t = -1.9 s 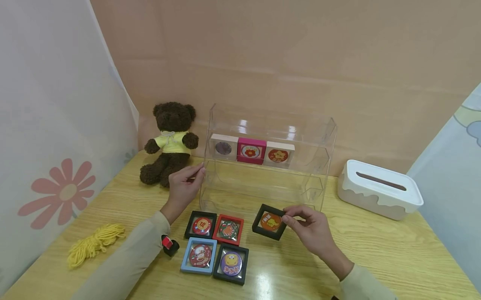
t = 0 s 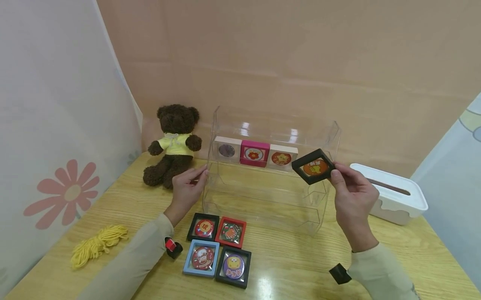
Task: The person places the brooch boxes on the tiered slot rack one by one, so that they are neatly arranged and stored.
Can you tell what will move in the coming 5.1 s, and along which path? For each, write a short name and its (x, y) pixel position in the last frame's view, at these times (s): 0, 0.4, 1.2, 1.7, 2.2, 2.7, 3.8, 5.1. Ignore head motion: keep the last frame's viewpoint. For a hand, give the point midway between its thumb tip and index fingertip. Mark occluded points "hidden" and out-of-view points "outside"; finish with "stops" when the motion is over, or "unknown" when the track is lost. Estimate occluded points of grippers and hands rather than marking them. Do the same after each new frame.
black brooch box with orange badge: (314, 167) (326, 154) (329, 142) (324, 146) (322, 148) (319, 152) (312, 160) (312, 163)
right hand: (340, 169) (352, 154) (355, 142) (350, 143) (347, 144) (342, 147) (332, 153) (320, 166)

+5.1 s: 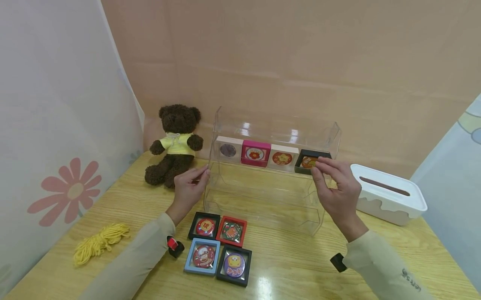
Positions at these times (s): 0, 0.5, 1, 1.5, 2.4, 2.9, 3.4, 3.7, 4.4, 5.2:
black brooch box with purple badge: (234, 265) (234, 265) (234, 265) (234, 265) (234, 264) (236, 267) (238, 269) (238, 272) (244, 279) (266, 261)
right hand: (320, 166) (281, 204) (260, 237) (251, 259) (246, 268) (248, 271) (249, 272) (251, 269) (261, 269) (284, 252)

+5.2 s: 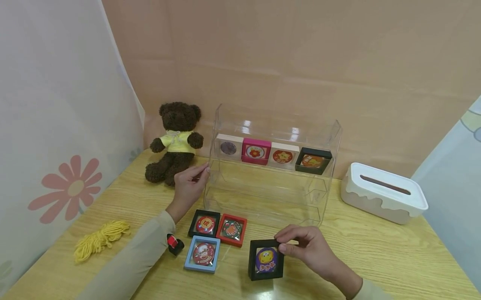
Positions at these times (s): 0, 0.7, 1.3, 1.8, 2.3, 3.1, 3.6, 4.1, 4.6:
black brooch box with purple badge: (266, 259) (277, 233) (271, 210) (266, 192) (261, 182) (249, 171) (244, 169) (237, 169) (232, 175)
right hand: (283, 250) (296, 228) (292, 209) (288, 193) (281, 184) (268, 172) (263, 170) (253, 170) (245, 174)

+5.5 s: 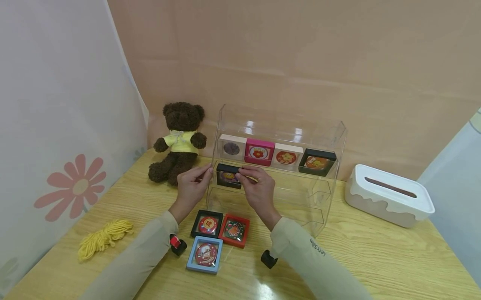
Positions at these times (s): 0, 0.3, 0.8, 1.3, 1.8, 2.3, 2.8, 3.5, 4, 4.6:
right hand: (240, 173) (241, 173) (243, 173) (240, 198) (249, 221) (250, 231) (250, 232) (249, 235) (248, 237) (251, 232)

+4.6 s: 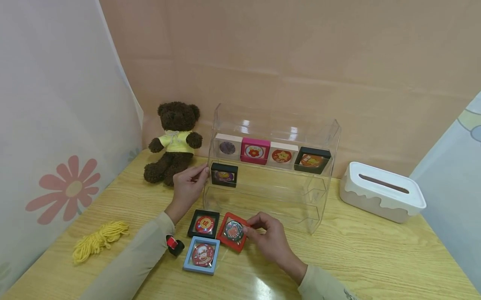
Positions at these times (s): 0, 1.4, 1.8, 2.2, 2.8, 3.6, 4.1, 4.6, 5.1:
red brooch box with green badge: (234, 232) (250, 198) (253, 186) (254, 180) (257, 174) (254, 176) (251, 179) stops
right hand: (247, 230) (267, 202) (273, 187) (274, 180) (277, 172) (270, 174) (266, 176) stops

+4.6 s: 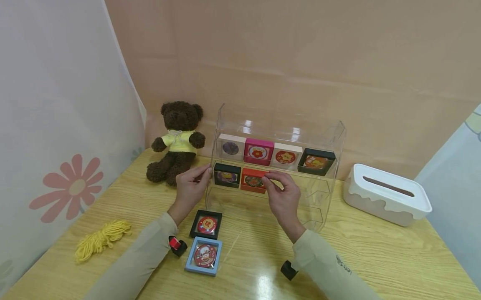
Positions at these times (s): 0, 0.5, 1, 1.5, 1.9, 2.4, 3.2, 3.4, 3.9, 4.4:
light blue brooch box: (204, 255) (204, 255) (204, 255) (204, 255) (204, 255) (204, 255) (206, 258) (206, 260) (212, 254) (235, 219)
right hand: (268, 178) (267, 178) (263, 192) (235, 216) (221, 242) (215, 254) (217, 260) (218, 258) (225, 246) (250, 213)

